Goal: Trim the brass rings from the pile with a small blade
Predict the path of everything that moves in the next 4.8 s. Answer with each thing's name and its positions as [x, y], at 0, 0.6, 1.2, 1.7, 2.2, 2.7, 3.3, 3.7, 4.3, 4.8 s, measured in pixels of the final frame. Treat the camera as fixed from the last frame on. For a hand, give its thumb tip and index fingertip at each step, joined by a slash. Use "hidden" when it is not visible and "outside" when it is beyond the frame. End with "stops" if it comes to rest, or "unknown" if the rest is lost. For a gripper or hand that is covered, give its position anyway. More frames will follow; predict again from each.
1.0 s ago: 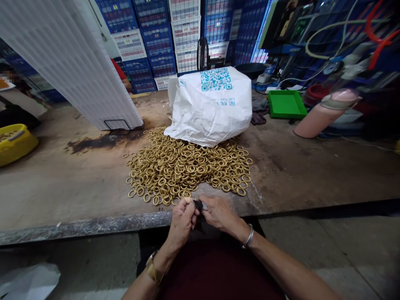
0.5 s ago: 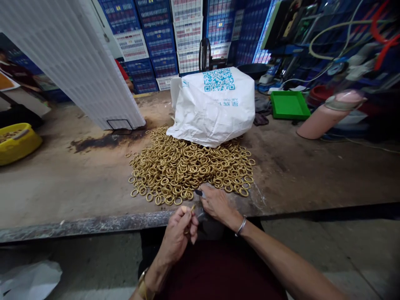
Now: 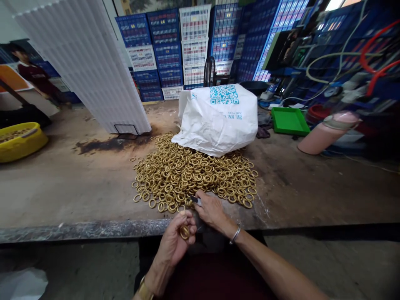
small dark blade: [196, 200] [204, 203] [210, 197] [211, 195] [214, 195] [205, 208] [207, 198] [211, 196] stops
small bunch of brass rings: [184, 232] hidden hidden hidden hidden hidden hidden [194, 220] [194, 222] hidden
brass ring: [189, 204] [196, 206] hidden hidden [203, 203] [200, 206] [204, 208] hidden hidden hidden
left hand: [187, 216]/[189, 216] [195, 206]/[196, 209] [203, 202]/[202, 210] [201, 200]/[201, 209] [202, 201]/[201, 209] [200, 203]/[200, 209] [202, 207]/[202, 215] [195, 201]/[198, 208] [198, 203]/[197, 205] [201, 205]/[203, 210]
right hand: [196, 203]/[197, 200] [202, 205]/[202, 206] [200, 199]/[204, 202] [202, 196]/[203, 201] [204, 196]/[205, 202] [209, 210]/[204, 211] [211, 203]/[207, 204] [200, 201]/[202, 209] [202, 202]/[203, 206] [202, 200]/[206, 208]

